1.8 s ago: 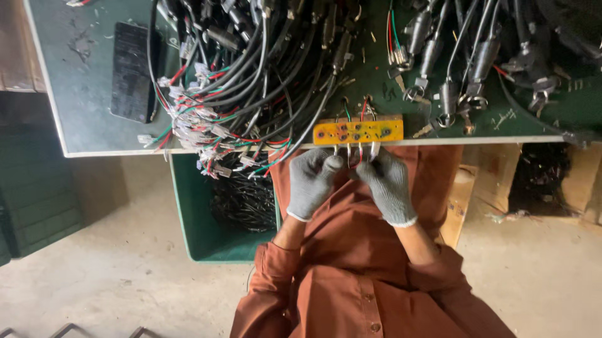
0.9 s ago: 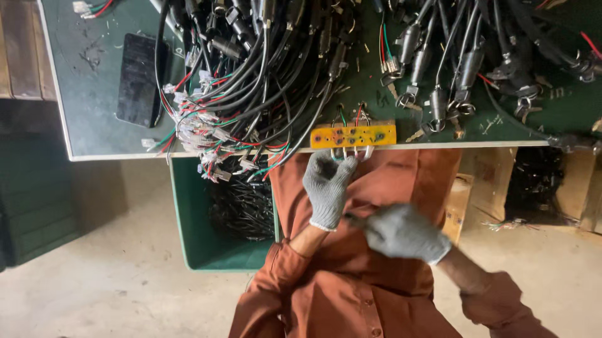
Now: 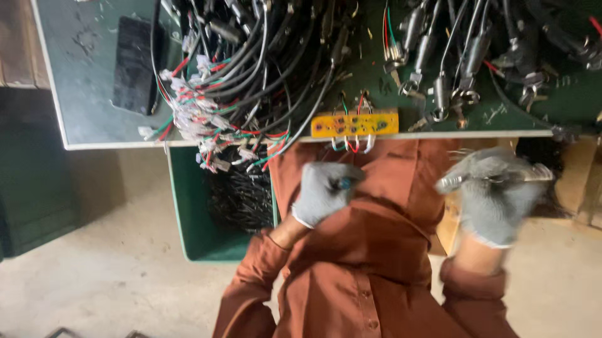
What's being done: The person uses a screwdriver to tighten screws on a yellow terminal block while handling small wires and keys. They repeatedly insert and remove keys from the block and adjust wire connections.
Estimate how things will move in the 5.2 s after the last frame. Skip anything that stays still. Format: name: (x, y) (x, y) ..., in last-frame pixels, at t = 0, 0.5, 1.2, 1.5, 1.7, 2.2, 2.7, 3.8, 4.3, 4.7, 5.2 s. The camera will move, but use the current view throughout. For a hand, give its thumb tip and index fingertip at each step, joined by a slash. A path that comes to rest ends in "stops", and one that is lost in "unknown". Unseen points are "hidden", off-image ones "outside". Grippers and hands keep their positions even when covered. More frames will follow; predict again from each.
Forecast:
ignition key switch with black cable: (344, 184) (362, 186) (403, 226) (340, 79) outside stops
ignition key switch with black cable: hidden hidden hidden hidden (568, 41) (357, 166) (362, 172) (362, 167) (362, 168) (364, 168) (352, 163)
left hand: (351, 181)/(357, 175) (360, 183)/(355, 174) (336, 165)/(338, 130) (264, 77)/(253, 40) (306, 113)/(297, 86) (360, 167)/(357, 151) (357, 178)/(361, 175) (355, 155)/(349, 163) (356, 158)/(352, 160) (356, 153)/(349, 159) (345, 151)/(339, 156)
right hand: (451, 173)/(448, 162) (368, 183)/(372, 175) (480, 207)/(470, 201) (540, 22)/(550, 12) (593, 45)/(599, 24) (364, 165)/(364, 146) (369, 171)/(370, 168) (366, 148)/(364, 155) (366, 148)/(365, 153) (369, 153)/(368, 155) (354, 156)/(356, 154)

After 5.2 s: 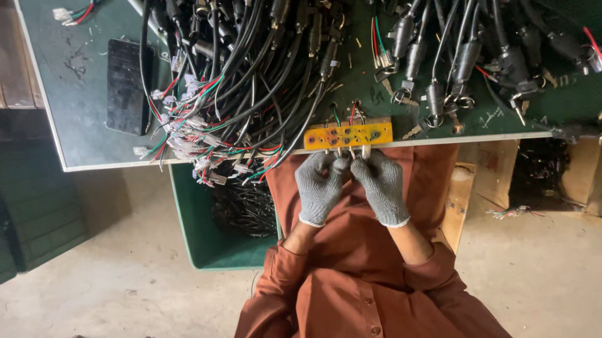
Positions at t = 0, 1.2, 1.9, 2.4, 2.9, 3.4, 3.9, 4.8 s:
ignition key switch with black cable: (351, 167) (341, 166) (438, 162) (353, 198) (348, 195) (357, 195) (372, 183) (359, 198)
left hand: (343, 157)/(337, 161) (335, 156)/(331, 164) (342, 161)/(336, 158) (360, 209)/(352, 200) (356, 194)/(357, 191) (360, 192)/(351, 177) (370, 194)/(367, 167) (342, 213)/(338, 207)
right hand: (353, 161)/(355, 158) (346, 163)/(345, 158) (436, 168)/(426, 161) (372, 223)/(378, 218) (373, 187)/(372, 182) (360, 192)/(359, 183) (379, 177)/(376, 186) (356, 199)/(352, 200)

